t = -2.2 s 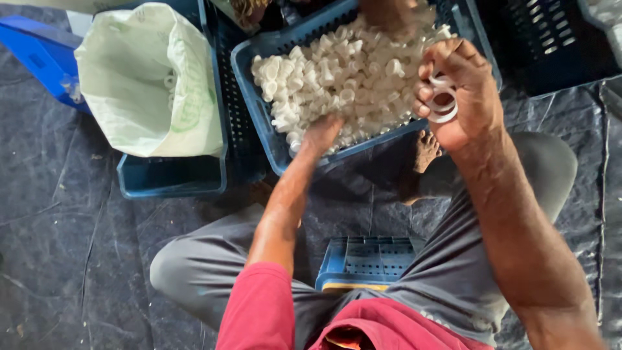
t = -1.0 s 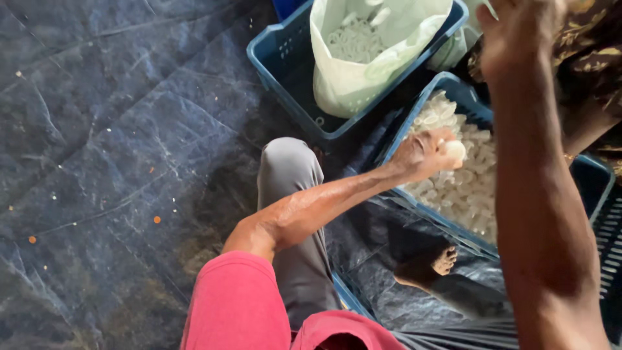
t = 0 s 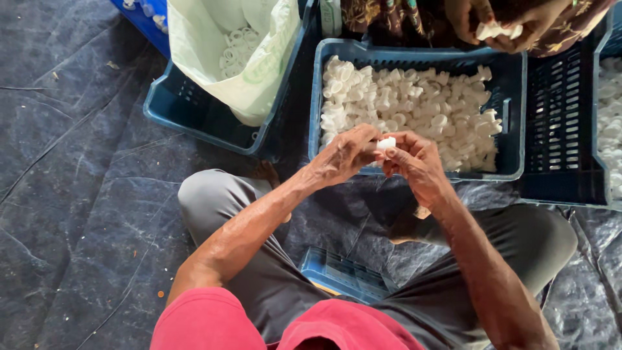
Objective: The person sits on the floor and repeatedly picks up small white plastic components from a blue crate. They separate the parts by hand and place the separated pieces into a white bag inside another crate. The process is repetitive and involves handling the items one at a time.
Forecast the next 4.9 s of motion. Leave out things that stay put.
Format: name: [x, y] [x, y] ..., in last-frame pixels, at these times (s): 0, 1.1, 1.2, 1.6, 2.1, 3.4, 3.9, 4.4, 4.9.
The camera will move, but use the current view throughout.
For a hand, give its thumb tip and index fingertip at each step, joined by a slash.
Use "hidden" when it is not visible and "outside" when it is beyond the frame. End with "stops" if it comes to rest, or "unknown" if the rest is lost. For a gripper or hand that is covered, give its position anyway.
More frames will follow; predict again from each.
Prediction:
white plastic tap fitting: [386, 145] [380, 147] [379, 145] [379, 145] [380, 151] [597, 103] hidden hidden hidden
white plastic tap fitting: hidden hidden hidden hidden hidden hidden hidden [368, 137] [365, 150]
bunch of white plastic rings: hidden hidden hidden hidden hidden hidden [517, 152] [474, 150] hidden
left hand: [382, 157]/[381, 140] [377, 154]/[371, 142] [377, 153]/[371, 140] [375, 152]/[370, 139] [374, 156]/[369, 143] [537, 113]/[527, 123] [373, 144]/[380, 132] [373, 135]/[370, 130] [377, 160]/[374, 131]
right hand: [389, 148]/[384, 141] [390, 143]/[382, 144] [395, 150]/[390, 139] [395, 154]/[388, 142] [392, 139]/[377, 144] [503, 139]/[498, 128] [534, 116]/[519, 119] [476, 123]/[469, 116] [381, 147]/[374, 144]

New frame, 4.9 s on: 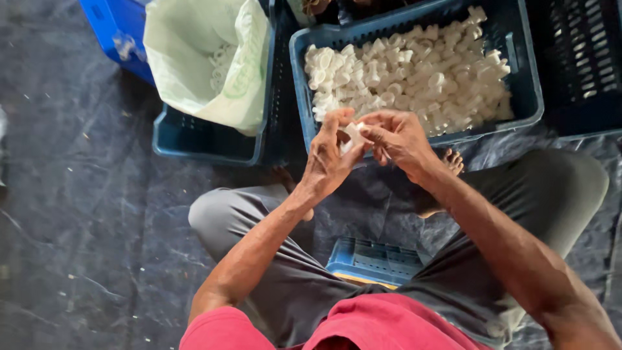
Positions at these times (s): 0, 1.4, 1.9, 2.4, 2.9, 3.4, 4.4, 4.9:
white plastic tap fitting: [352, 136] [367, 134] [365, 136] [421, 73] hidden hidden hidden hidden
bunch of white plastic rings: hidden hidden [392, 158] [409, 148] [448, 120] [452, 116] [393, 153] [394, 143]
left hand: [365, 143]/[353, 115] [358, 128]/[352, 131] [353, 125]/[346, 136] [414, 67]/[413, 60] [443, 42]/[431, 45] [363, 134]/[360, 125] [362, 139]/[352, 128] [361, 140]/[346, 133]
right hand: [367, 128]/[361, 127] [375, 119]/[372, 130] [369, 137]/[364, 132] [420, 107]/[401, 121] [457, 91]/[440, 93] [446, 90]/[447, 82] [373, 122]/[368, 126] [380, 111]/[370, 121]

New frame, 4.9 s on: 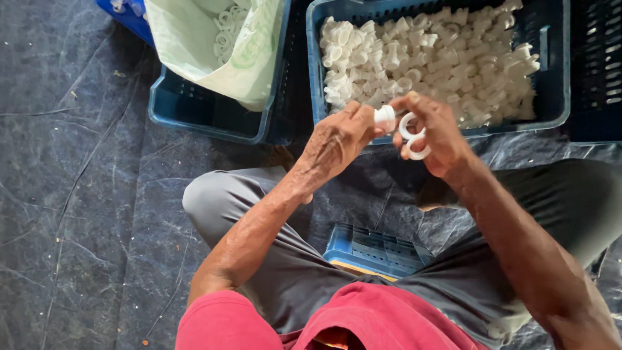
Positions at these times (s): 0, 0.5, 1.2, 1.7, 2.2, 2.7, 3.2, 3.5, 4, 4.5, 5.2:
bunch of white plastic rings: [415, 136] [412, 148] [411, 148] [415, 143] [417, 142] [401, 156] [462, 114] [481, 113] [450, 123] [397, 143] [397, 146]
white plastic tap fitting: [384, 118] [390, 122] [387, 123] [388, 124] [375, 128] [483, 48] hidden hidden hidden hidden hidden
white plastic tap fitting: hidden hidden hidden hidden hidden hidden hidden hidden [352, 93] [369, 105] [378, 114]
left hand: [380, 130]/[366, 121] [380, 136]/[373, 124] [378, 136]/[372, 122] [383, 138]/[371, 125] [371, 122]/[365, 140] [480, 49]/[474, 57] [463, 33]/[454, 29] [357, 113]/[362, 112] [356, 102]/[355, 97] [372, 114]/[372, 89] [372, 104]/[366, 110]
right hand: [405, 100]/[391, 110] [395, 108]/[387, 119] [393, 109]/[382, 125] [398, 129]/[393, 116] [395, 130]/[393, 115] [400, 130]/[386, 137] [455, 97]/[462, 93] [478, 80]/[483, 86] [446, 84]/[442, 100] [397, 105]/[376, 119] [382, 112]/[373, 113]

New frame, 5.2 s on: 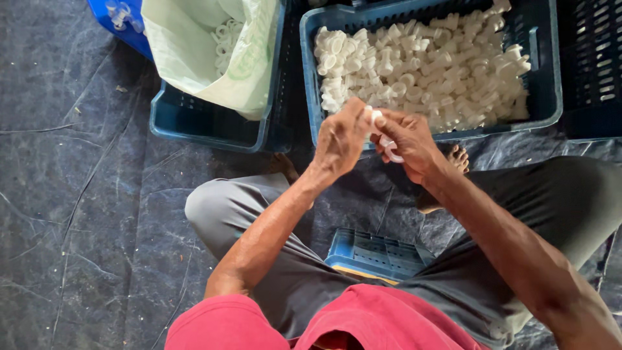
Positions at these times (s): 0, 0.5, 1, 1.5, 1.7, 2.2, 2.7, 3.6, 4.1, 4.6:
bunch of white plastic rings: [392, 150] [398, 153] [402, 153] [394, 153] [396, 153] [400, 152] [409, 118] hidden hidden hidden
white plastic tap fitting: [372, 120] [371, 124] [370, 124] [374, 131] [363, 130] [365, 122] [344, 121] [359, 111] outside hidden
left hand: [366, 110]/[360, 116] [362, 107]/[357, 111] [362, 109]/[355, 115] [366, 118]/[358, 121] [356, 110]/[352, 125] [366, 132]/[361, 112] [337, 120]/[334, 133] [351, 114]/[348, 112] [357, 118]/[356, 108] [325, 84]/[332, 83]
right hand: [376, 118]/[367, 119] [381, 126]/[375, 118] [385, 123]/[374, 117] [380, 115]/[368, 130] [369, 140]/[365, 124] [377, 126]/[375, 114] [406, 112]/[398, 93] [336, 85]/[333, 78] outside [424, 116]/[421, 106]

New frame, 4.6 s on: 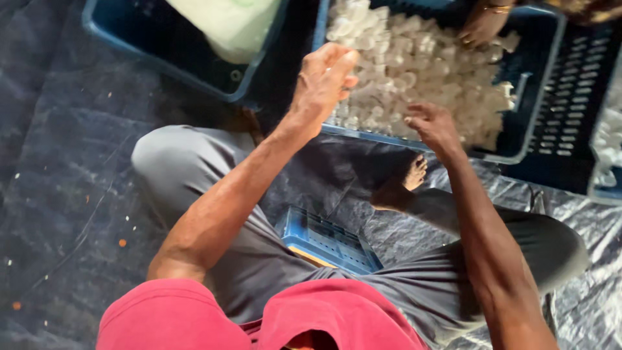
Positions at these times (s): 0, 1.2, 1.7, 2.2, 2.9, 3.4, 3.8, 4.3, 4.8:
white plastic tap fitting: hidden [434, 113] [395, 112] [394, 117] [391, 122] [394, 129] [390, 131] [360, 97] [341, 83]
bunch of white plastic rings: hidden hidden hidden hidden hidden hidden hidden [452, 130] [436, 130]
left hand: [355, 54]/[356, 56] [408, 143]/[419, 104] [389, 130]/[380, 116] [386, 132]/[379, 121] [387, 139]/[378, 123] [387, 144]/[382, 123] [383, 147]/[376, 128] [366, 103]/[366, 92] [362, 75]/[362, 73]
right hand: [412, 120]/[411, 109] [433, 111]/[416, 112] [436, 104]/[407, 113] [404, 119]/[387, 115] [401, 130]/[392, 114] [413, 115]/[390, 123] [400, 119]/[383, 124] [469, 98]/[453, 111] [381, 106]/[379, 103]

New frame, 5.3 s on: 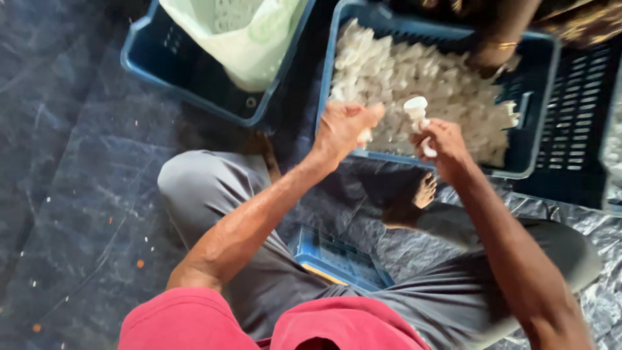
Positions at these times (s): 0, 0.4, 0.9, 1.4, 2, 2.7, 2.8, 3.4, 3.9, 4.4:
white plastic tap fitting: [363, 136] hidden hidden hidden hidden hidden hidden [350, 183] [352, 176] [354, 170]
white plastic tap fitting: [417, 112] [401, 136] [397, 151] [394, 153] [397, 157] [395, 161] [396, 161] [389, 171] [401, 155] [383, 157]
bunch of white plastic rings: [429, 148] hidden hidden hidden hidden [419, 188] [426, 187] hidden hidden [449, 177]
left hand: [381, 113]/[374, 121] [403, 155]/[403, 143] [387, 165]/[379, 155] [386, 165]/[375, 158] [386, 172]/[378, 165] [384, 171]/[375, 164] [384, 170]/[374, 163] [376, 171]/[366, 185] [398, 163]/[389, 154] [376, 141]/[371, 167]
right hand: [421, 126]/[414, 132] [401, 153]/[391, 158] [403, 151]/[395, 146] [404, 154]/[395, 149] [415, 169]/[411, 137] [406, 166]/[397, 152] [415, 160]/[404, 148] [393, 183]/[389, 162] [416, 162]/[409, 147] [427, 171]/[438, 154]

